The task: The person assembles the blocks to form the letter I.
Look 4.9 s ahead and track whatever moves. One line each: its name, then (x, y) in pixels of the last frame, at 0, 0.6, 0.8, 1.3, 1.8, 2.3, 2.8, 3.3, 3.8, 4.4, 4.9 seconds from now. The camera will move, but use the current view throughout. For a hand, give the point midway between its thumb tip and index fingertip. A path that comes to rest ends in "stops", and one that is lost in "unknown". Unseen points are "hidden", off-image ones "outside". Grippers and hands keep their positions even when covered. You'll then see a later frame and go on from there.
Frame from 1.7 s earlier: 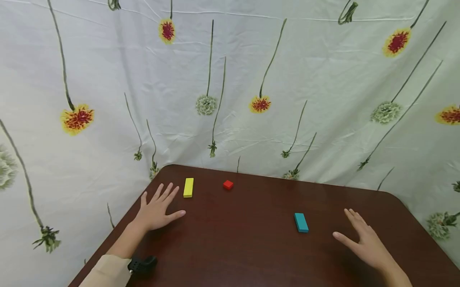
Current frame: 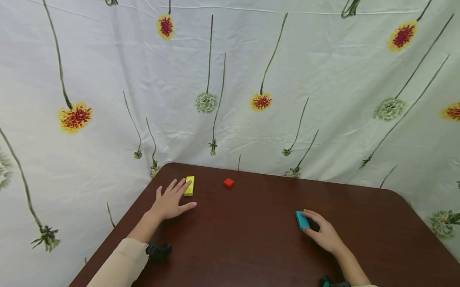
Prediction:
yellow rectangular block: (190, 186) (190, 186) (190, 186) (190, 186) (190, 186) (190, 185) (190, 185) (190, 184) (195, 180) (202, 179) (212, 183)
left hand: (184, 191) (179, 186) (179, 183) (179, 184) (182, 184) (183, 184) (184, 184) (184, 185) (190, 178) (197, 177) (207, 182)

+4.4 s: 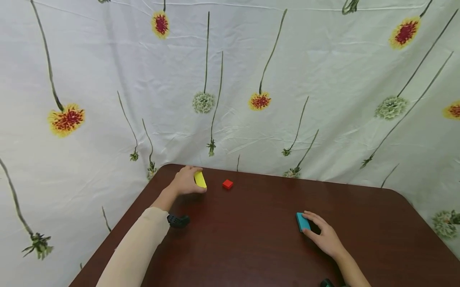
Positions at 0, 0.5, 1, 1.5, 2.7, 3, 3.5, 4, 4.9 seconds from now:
yellow rectangular block: (201, 181) (210, 185) (220, 193) (227, 199) (247, 213) (250, 217) (253, 224) (255, 228) (259, 231)
left hand: (196, 179) (206, 184) (216, 193) (223, 198) (243, 212) (246, 216) (249, 222) (252, 228) (256, 231)

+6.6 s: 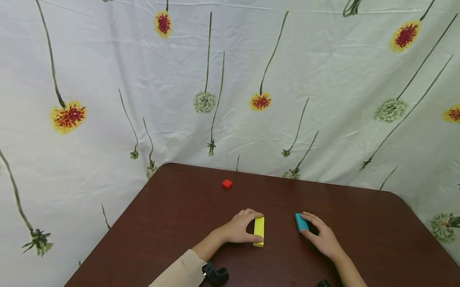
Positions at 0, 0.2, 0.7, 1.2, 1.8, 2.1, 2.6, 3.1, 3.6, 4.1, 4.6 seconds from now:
blue rectangular block: (301, 222) (301, 222) (301, 223) (302, 225) (302, 224) (302, 223) (298, 224) (294, 225) (290, 228) (284, 231) (276, 235)
right hand: (290, 221) (291, 221) (290, 221) (291, 224) (292, 223) (291, 223) (288, 223) (284, 224) (279, 227) (273, 231) (265, 236)

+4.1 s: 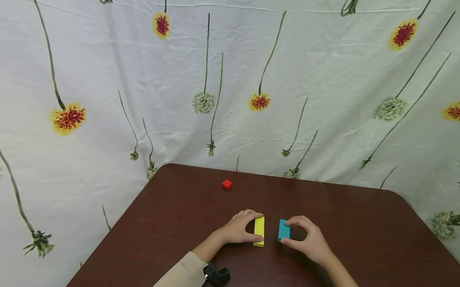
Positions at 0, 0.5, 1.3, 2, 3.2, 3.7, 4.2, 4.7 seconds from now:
blue rectangular block: (284, 230) (276, 235) (266, 245) (262, 249) (258, 257) stops
right hand: (273, 231) (265, 235) (255, 247) (252, 250) (247, 258) stops

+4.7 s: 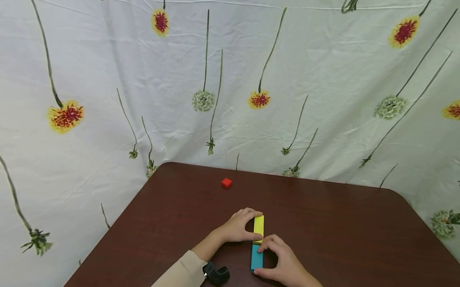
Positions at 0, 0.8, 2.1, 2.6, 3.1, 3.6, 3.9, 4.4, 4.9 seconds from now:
right hand: (246, 260) (246, 258) (246, 258) (246, 258) (248, 253) (251, 246) (251, 245) (252, 240) (251, 236)

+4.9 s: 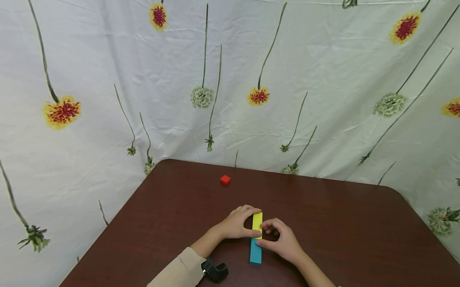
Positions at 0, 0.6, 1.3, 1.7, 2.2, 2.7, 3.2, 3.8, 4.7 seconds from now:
left hand: (253, 221) (252, 221) (253, 221) (252, 221) (252, 221) (252, 221) (252, 219) (244, 210) (224, 190)

